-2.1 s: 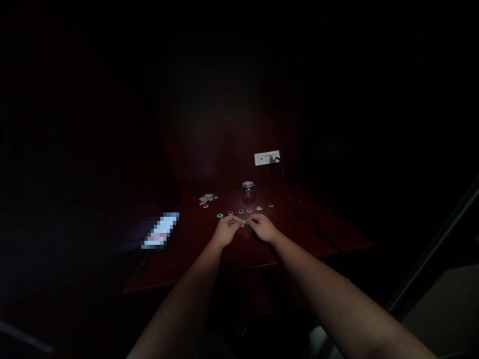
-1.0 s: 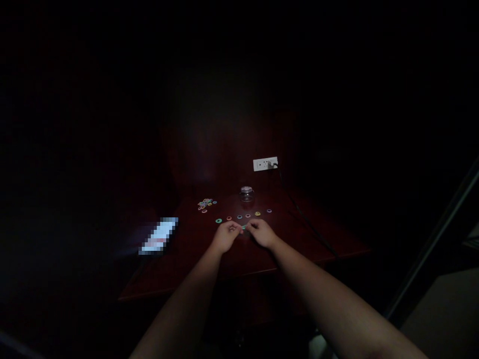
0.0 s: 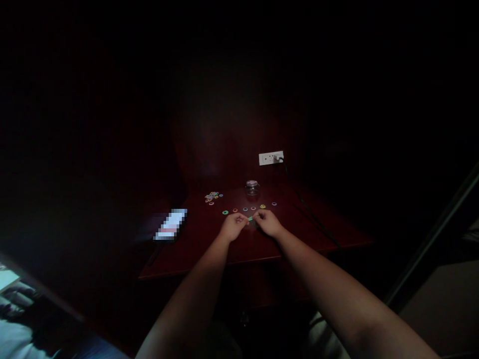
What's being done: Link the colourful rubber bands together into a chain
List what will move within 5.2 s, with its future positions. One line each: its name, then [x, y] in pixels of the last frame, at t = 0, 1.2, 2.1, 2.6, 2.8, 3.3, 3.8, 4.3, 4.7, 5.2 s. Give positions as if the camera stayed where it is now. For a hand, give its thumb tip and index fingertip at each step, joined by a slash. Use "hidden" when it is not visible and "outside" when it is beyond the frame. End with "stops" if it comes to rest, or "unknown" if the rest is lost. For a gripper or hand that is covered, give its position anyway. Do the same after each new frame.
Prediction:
green rubber band: [251, 219] [249, 219] [250, 219] [251, 221] [250, 220] [246, 211] stops
left hand: [248, 219]/[248, 223] [247, 220]/[247, 223] [247, 222]/[248, 224] [248, 222]/[248, 225] [247, 221]/[247, 224] [245, 213]/[246, 215] [245, 212]/[246, 215] [244, 212]/[247, 215] [246, 208]/[248, 215] [248, 210]/[249, 214]
right hand: [254, 216]/[255, 221] [251, 219]/[253, 221] [253, 217]/[254, 219] [258, 209]/[261, 215] [252, 219]/[255, 221] [246, 221]/[247, 218] [247, 211]/[250, 212] stops

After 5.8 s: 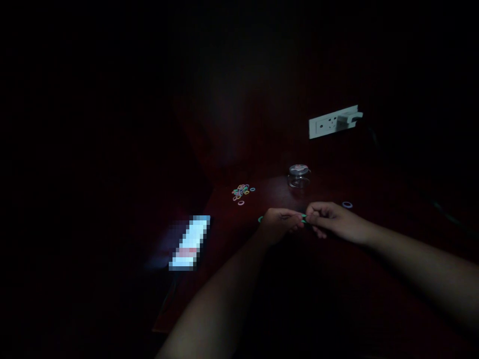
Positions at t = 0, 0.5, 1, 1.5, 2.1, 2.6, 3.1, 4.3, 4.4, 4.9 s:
left hand: [303, 218]/[304, 219] [303, 218]/[301, 219] [301, 213]/[298, 217] [303, 215]/[297, 218] [305, 217]/[299, 221] [306, 220]/[300, 221] [300, 215]/[293, 215] [306, 218]/[298, 216] [304, 217]/[297, 215] [301, 213]/[295, 212]
right hand: [304, 220]/[310, 225] [305, 220]/[310, 225] [308, 222]/[308, 219] [310, 211]/[310, 211] [310, 213]/[313, 210] [310, 213]/[313, 211] [308, 213]/[307, 211] [308, 217]/[310, 214] [308, 216]/[309, 214] [305, 219]/[304, 219]

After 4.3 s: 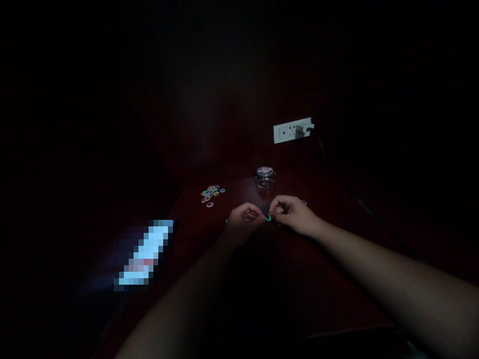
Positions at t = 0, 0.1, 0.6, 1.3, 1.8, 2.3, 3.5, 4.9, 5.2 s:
green rubber band: [269, 217] [268, 216] [264, 218] [266, 216] [266, 215] [266, 219] [230, 219] [231, 222] hidden
pink rubber band: [210, 204] [210, 204] [210, 204] [210, 204] [210, 204] [210, 204] hidden [210, 202] [261, 212]
left hand: [268, 218]/[261, 216] [266, 216]/[261, 215] [264, 213]/[260, 212] [266, 216]/[260, 215] [266, 216]/[264, 213] [268, 220]/[267, 216] [229, 214]/[229, 214] [217, 202]/[216, 206] [258, 213]/[259, 214]
right hand: [270, 216]/[272, 213] [269, 216]/[271, 214] [267, 219]/[267, 218] [267, 215]/[273, 210] [267, 215]/[268, 208] [266, 221]/[270, 209] [267, 217]/[268, 212] [287, 185]/[285, 190] [268, 209]/[270, 214]

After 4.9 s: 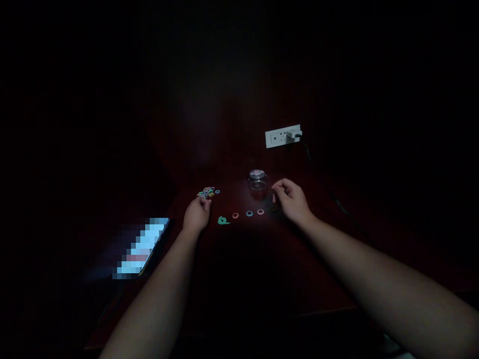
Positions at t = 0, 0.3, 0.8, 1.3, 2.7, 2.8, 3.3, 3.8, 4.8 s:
pink rubber band: [205, 202] [250, 212] [252, 219] stops
left hand: [211, 203]/[210, 206] [247, 213]/[248, 213] [254, 224]/[254, 218] [251, 222]/[251, 223] stops
right hand: [273, 187]/[273, 191] [256, 209]/[259, 213] [252, 221]/[255, 223] [252, 224]/[256, 224] [256, 225]/[257, 225] [256, 224]/[257, 225] [255, 223]/[258, 222] stops

